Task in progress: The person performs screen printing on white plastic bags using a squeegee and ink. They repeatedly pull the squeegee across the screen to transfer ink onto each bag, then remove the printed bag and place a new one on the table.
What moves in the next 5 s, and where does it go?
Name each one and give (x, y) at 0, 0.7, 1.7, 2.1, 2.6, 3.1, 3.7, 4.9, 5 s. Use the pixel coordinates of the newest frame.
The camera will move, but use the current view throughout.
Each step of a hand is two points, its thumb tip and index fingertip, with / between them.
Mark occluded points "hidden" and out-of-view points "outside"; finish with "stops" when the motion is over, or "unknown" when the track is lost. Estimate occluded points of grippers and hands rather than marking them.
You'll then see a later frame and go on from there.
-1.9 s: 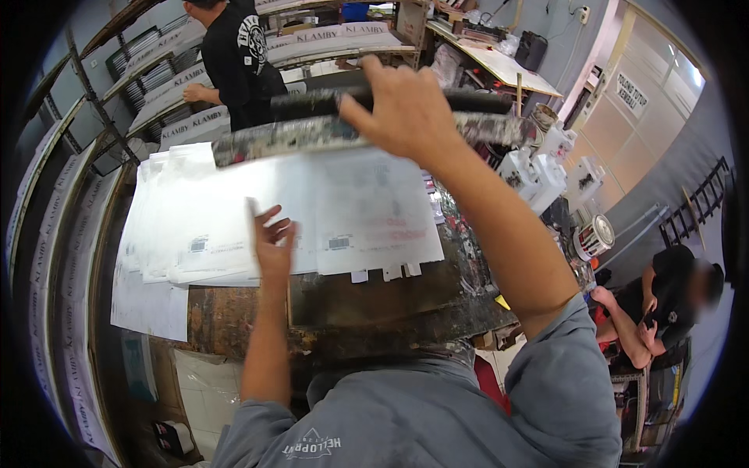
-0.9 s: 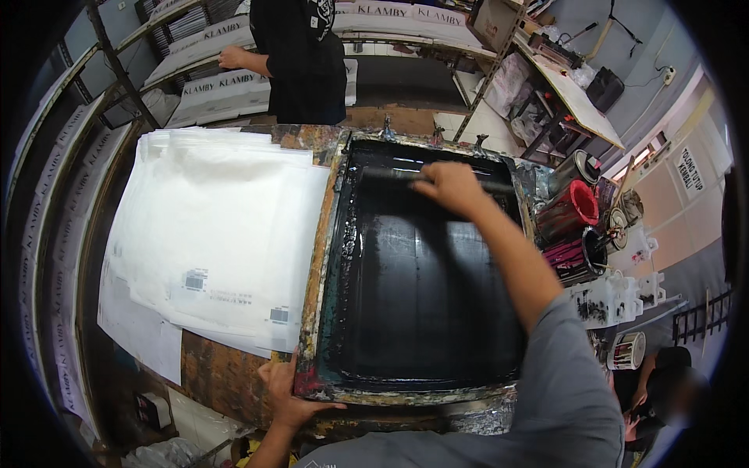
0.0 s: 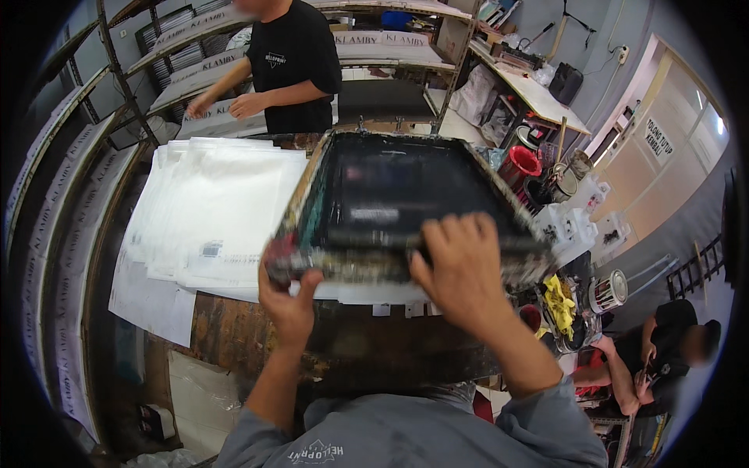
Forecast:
ink-stained screen printing frame: (404, 197) (386, 76) (410, 151) (421, 143) (412, 106) (426, 114) (389, 150) (400, 232) (400, 229)
black squeegee: (433, 243) (420, 38) (453, 114) (456, 107) hidden hidden (445, 122) (406, 155) (408, 168)
white plastic bag: (380, 294) (404, 230) (227, 227) (284, 206) hidden hidden hidden hidden hidden
white plastic bag: (240, 222) (240, 222) (240, 222) (309, 247) (369, 230) (404, 230) (415, 237) hidden hidden
left hand: (318, 273)/(274, 241) (357, 158)/(354, 164) (133, 239)/(127, 250) (366, 236)/(348, 215) (398, 268)/(393, 239) (453, 290)/(454, 254) (314, 250)/(277, 216) (341, 349)/(293, 311) (340, 346)/(292, 308)
right hand: (414, 255)/(429, 234) (415, 47)/(438, 59) (414, 102)/(439, 105) (416, 89)/(443, 112) (423, 72)/(446, 102) (421, 95)/(450, 118) (414, 104)/(442, 100) (384, 162)/(397, 156) (385, 174)/(398, 168)

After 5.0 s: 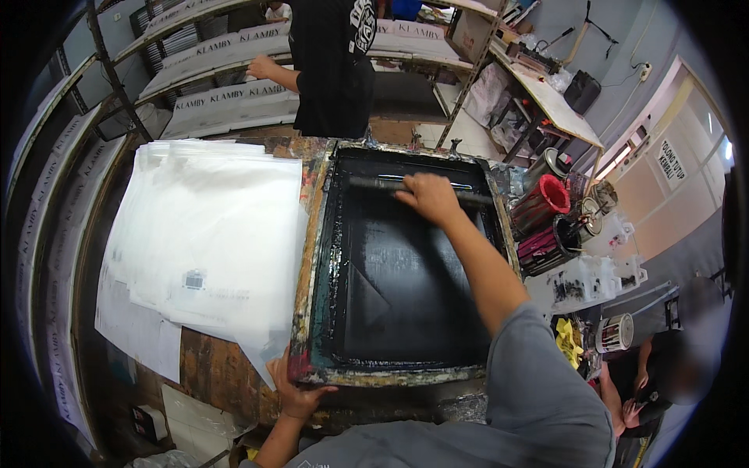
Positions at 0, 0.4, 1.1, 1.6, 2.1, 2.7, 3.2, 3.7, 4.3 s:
ink-stained screen printing frame: (410, 264) (419, 268) (417, 119) (422, 172) (427, 213) (482, 165) (463, 213) (432, 273) (410, 267)
black squeegee: (421, 190) (432, 353) (495, 66) (511, 119) (522, 166) hidden hidden (453, 320) (417, 245)
white plastic bag: hidden hidden (408, 270) (320, 264) (204, 241) (204, 241) (204, 241) (204, 241) hidden
white plastic bag: (263, 345) (263, 345) (263, 345) (263, 345) (293, 303) (404, 272) (414, 275) (411, 371) (411, 371)
left hand: (339, 392)/(287, 348) (334, 372)/(285, 333) (350, 183)/(350, 177) (209, 236)/(212, 240) (285, 280)/(276, 255) (451, 338)/(455, 288) (369, 343)/(351, 305) (319, 357)/(285, 299) (332, 393)/(292, 358)
right hand: (395, 196)/(410, 188) (411, 363)/(430, 345) (506, 57)/(511, 64) (511, 121)/(529, 126) (489, 161)/(517, 160) (511, 118)/(531, 159) (506, 140)/(532, 190) (420, 333)/(440, 296) (395, 257)/(406, 245)

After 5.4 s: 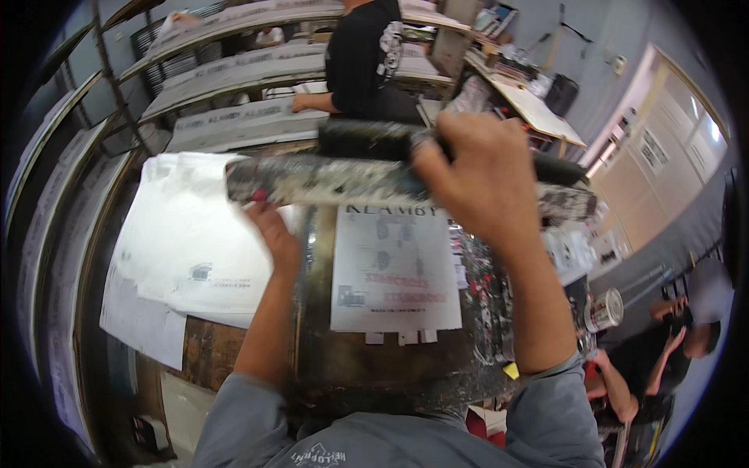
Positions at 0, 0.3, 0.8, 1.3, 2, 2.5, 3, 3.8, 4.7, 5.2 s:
ink-stained screen printing frame: (398, 184) (359, 98) (345, 135) (396, 146) (416, 141) (398, 168) (398, 250) (390, 250) (399, 140) (357, 102)
black squeegee: (451, 149) (421, 57) (433, 94) (455, 112) (452, 124) (449, 133) (404, 329) (400, 183) (444, 101) (421, 58)
white plastic bag: (394, 267) (391, 247) (261, 254) (200, 233) (200, 233) (200, 233) (200, 233) hidden hidden hidden
white plastic bag: hidden hidden hidden (272, 235) (398, 256) (403, 262) hidden hidden (399, 233) (354, 211)
left hand: (288, 204)/(280, 195) (340, 188)/(340, 184) (171, 265)/(173, 271) (295, 273)/(294, 247) (435, 309)/(436, 269) (348, 301)/(321, 261) (324, 359)/(289, 330) (326, 369)/(281, 330) (321, 186)/(318, 177) (273, 191)/(272, 198)
right hand: (416, 155)/(448, 156) (426, 51)/(440, 58) (430, 88)/(450, 88) (414, 105)/(443, 102) (415, 130)/(458, 155) (406, 126)/(442, 115) (386, 339)/(392, 322) (375, 191)/(388, 184) (417, 95)/(450, 110) (413, 46)/(439, 59)

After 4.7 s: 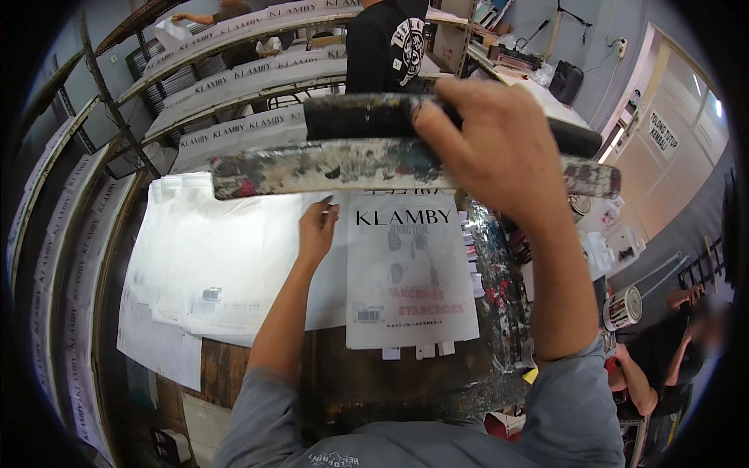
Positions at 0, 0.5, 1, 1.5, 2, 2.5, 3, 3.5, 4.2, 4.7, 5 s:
ink-stained screen printing frame: (404, 167) (354, 127) (380, 204) (406, 172) (421, 191) (411, 268) (405, 265) (406, 259) (389, 201) (353, 135) (376, 186)
black squeegee: (451, 119) (420, 72) (448, 157) (387, 125) (420, 289) (429, 348) (406, 210) (417, 230) (445, 154) (425, 85) (442, 137)
white plastic bag: (410, 269) (362, 243) (218, 303) (302, 265) (302, 265) (302, 265) hidden hidden hidden hidden hidden
white plastic bag: (293, 263) (293, 263) (293, 263) (418, 271) (441, 276) hidden hidden hidden (388, 290) (375, 259) (275, 278)
left hand: (329, 205)/(326, 196) (281, 212)/(281, 219) (195, 289)/(182, 280) (432, 318)/(429, 271) (422, 294)/(402, 244) (343, 374)/(306, 339) (345, 394)/(303, 347) (346, 380)/(301, 340) (316, 219)/(309, 208) (302, 208)/(299, 211) (183, 290)/(184, 295)
right hand: (420, 117)/(457, 127) (410, 59)/(441, 70) (422, 153)/(457, 146) (417, 134)/(471, 156) (430, 129)/(472, 162) (399, 359)/(411, 344) (383, 220)/(394, 209) (389, 240)/(400, 230) (426, 159)/(457, 156) (419, 87)/(434, 83) (423, 129)/(462, 137)

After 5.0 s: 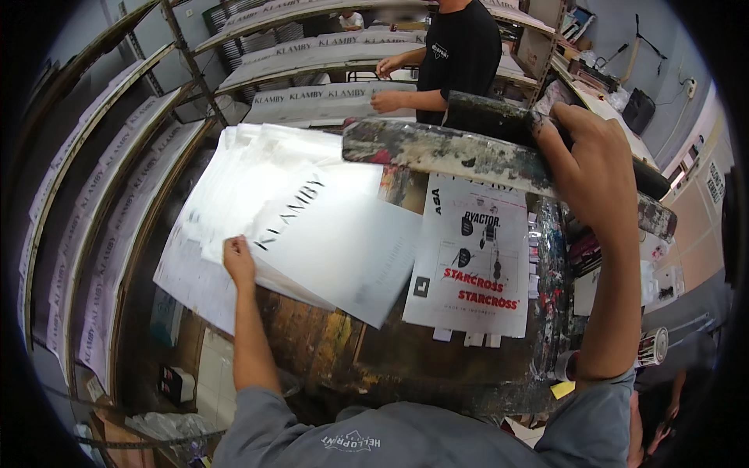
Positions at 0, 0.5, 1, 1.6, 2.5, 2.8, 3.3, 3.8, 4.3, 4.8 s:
ink-stained screen printing frame: (486, 161) (496, 164) (508, 152) (517, 163) (480, 254) (471, 255) (470, 254) (486, 250) (516, 158) (491, 98)
black squeegee: (550, 131) (566, 143) (560, 122) (526, 245) (478, 339) (479, 259) (483, 174) (490, 321) (559, 126) (544, 67)
white plastic bag: (339, 240) (269, 211) (269, 211) (269, 211) hidden hidden hidden hidden hidden hidden
white plastic bag: hidden (346, 225) (471, 259) (484, 261) hidden hidden hidden hidden (509, 246) (463, 224)
left hand: (241, 235)/(240, 240) (372, 263)/(375, 239) (505, 319)/(514, 288) (428, 314)/(428, 283) (391, 348)/(363, 302) (383, 361)/(355, 312) (388, 363)/(349, 314) (391, 337)/(353, 293) (409, 180)/(405, 175) (364, 173)/(361, 179)
right hand: (539, 120)/(564, 136) (530, 132)/(551, 140) (531, 95)/(558, 128) (548, 111)/(567, 144) (453, 346)/(464, 333) (459, 267)/(469, 256) (461, 177)/(472, 173) (465, 322)/(482, 309) (534, 116)/(553, 120) (543, 73)/(542, 59)

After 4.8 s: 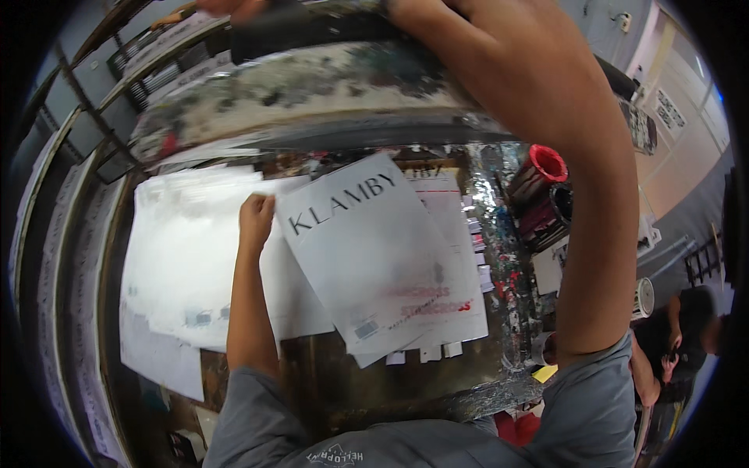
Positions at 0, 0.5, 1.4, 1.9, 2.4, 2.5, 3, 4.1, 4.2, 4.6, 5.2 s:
ink-stained screen printing frame: (345, 99) (387, 200) (413, 159) (396, 190) (409, 268) (414, 265) (409, 260) (413, 265) (405, 269) (356, 151) (360, 188)
black squeegee: (421, 26) (477, 136) hidden hidden (446, 332) (437, 344) (409, 217) (453, 326) (464, 283) (431, 72) (449, 116)
white plastic bag: (369, 257) (208, 283) (214, 226) (214, 226) (214, 226) hidden hidden hidden hidden hidden hidden
white plastic bag: (293, 292) (293, 292) (428, 268) (419, 283) hidden hidden hidden (392, 380) (392, 380) (409, 262) (300, 288)
left hand: (272, 201)/(271, 207) (165, 287)/(155, 279) (447, 310)/(444, 277) (381, 341)/(365, 305) (328, 369)/(290, 321) (343, 374)/(303, 338) (348, 394)/(307, 365) (320, 360)/(266, 318) (290, 342)/(232, 291) (342, 189)/(335, 184) (195, 292)/(198, 293)
right hand: (419, 36)/(419, 16) (417, 134)/(460, 128) (411, 103)/(458, 105) (394, 66)/(470, 125) (417, 341)/(427, 313) (415, 359)/(422, 340) (388, 230)/(396, 217) (420, 341)/(436, 319) (426, 295)/(450, 275) (421, 71)/(462, 73) (417, 110)/(451, 94)

